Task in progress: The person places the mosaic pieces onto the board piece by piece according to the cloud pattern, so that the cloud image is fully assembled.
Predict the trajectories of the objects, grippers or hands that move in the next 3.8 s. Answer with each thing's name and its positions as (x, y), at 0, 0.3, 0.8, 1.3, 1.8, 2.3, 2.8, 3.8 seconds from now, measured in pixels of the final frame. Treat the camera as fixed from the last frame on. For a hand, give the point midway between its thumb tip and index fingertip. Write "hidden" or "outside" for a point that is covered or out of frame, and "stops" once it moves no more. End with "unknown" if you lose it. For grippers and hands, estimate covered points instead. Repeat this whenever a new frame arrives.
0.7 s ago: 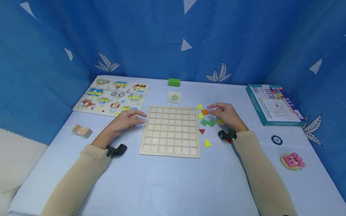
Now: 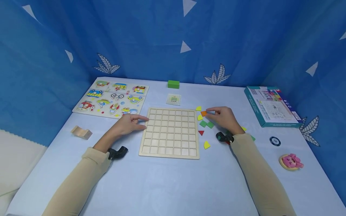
orange square mosaic piece: (204, 113) (204, 113) (203, 113) (204, 114) (202, 113) (188, 112) (178, 115) (172, 118)
right hand: (207, 113) (206, 114) (205, 114) (206, 115) (203, 114) (189, 113) (178, 116) (172, 119)

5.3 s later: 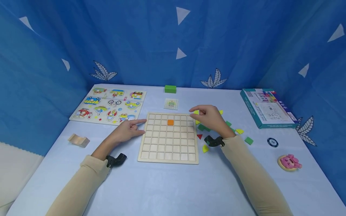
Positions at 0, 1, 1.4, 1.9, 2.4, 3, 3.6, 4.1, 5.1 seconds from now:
yellow quarter-circle mosaic piece: (221, 112) (221, 112) (221, 112) (220, 112) (220, 112) (216, 110) (201, 113) (186, 118) (176, 122)
right hand: (190, 113) (227, 109) (225, 111) (222, 113) (221, 114) (217, 112) (201, 114) (186, 119) (176, 123)

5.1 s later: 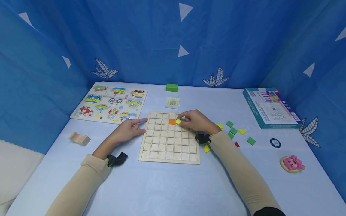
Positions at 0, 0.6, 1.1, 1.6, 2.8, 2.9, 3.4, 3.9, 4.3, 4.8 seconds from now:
yellow quarter-circle mosaic piece: (207, 149) (207, 149) (207, 149) (207, 149) (208, 149) (209, 149) (208, 147) (195, 134) (186, 127) (184, 127)
right hand: (178, 122) (177, 122) (180, 120) (201, 133) (207, 152) (206, 152) (205, 151) (192, 137) (183, 129) (181, 129)

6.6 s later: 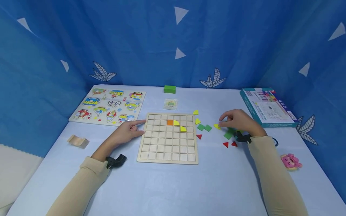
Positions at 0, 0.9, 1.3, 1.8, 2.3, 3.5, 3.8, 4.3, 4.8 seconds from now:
yellow quarter-circle mosaic piece: (217, 126) (213, 122) (214, 122) (214, 121) (215, 121) (214, 121) (208, 120) (192, 129) (186, 135)
right hand: (220, 124) (215, 121) (212, 124) (212, 123) (216, 123) (216, 123) (209, 123) (192, 133) (186, 141)

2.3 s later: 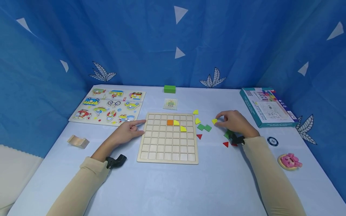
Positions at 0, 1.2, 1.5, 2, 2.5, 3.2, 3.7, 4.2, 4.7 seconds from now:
yellow quarter-circle mosaic piece: (215, 121) (214, 120) (208, 120) (192, 129) (186, 135) (182, 134) stops
right hand: (216, 123) (216, 123) (209, 123) (192, 132) (186, 141) (182, 137) stops

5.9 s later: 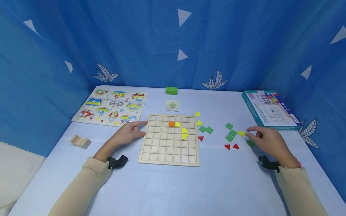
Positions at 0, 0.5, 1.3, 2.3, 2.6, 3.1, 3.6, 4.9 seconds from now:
yellow quarter-circle mosaic piece: (241, 133) (241, 133) (240, 133) (193, 122) (176, 122) (165, 124) stops
right hand: (248, 135) (245, 137) (244, 136) (194, 124) (177, 125) (165, 125) (165, 125) (200, 113)

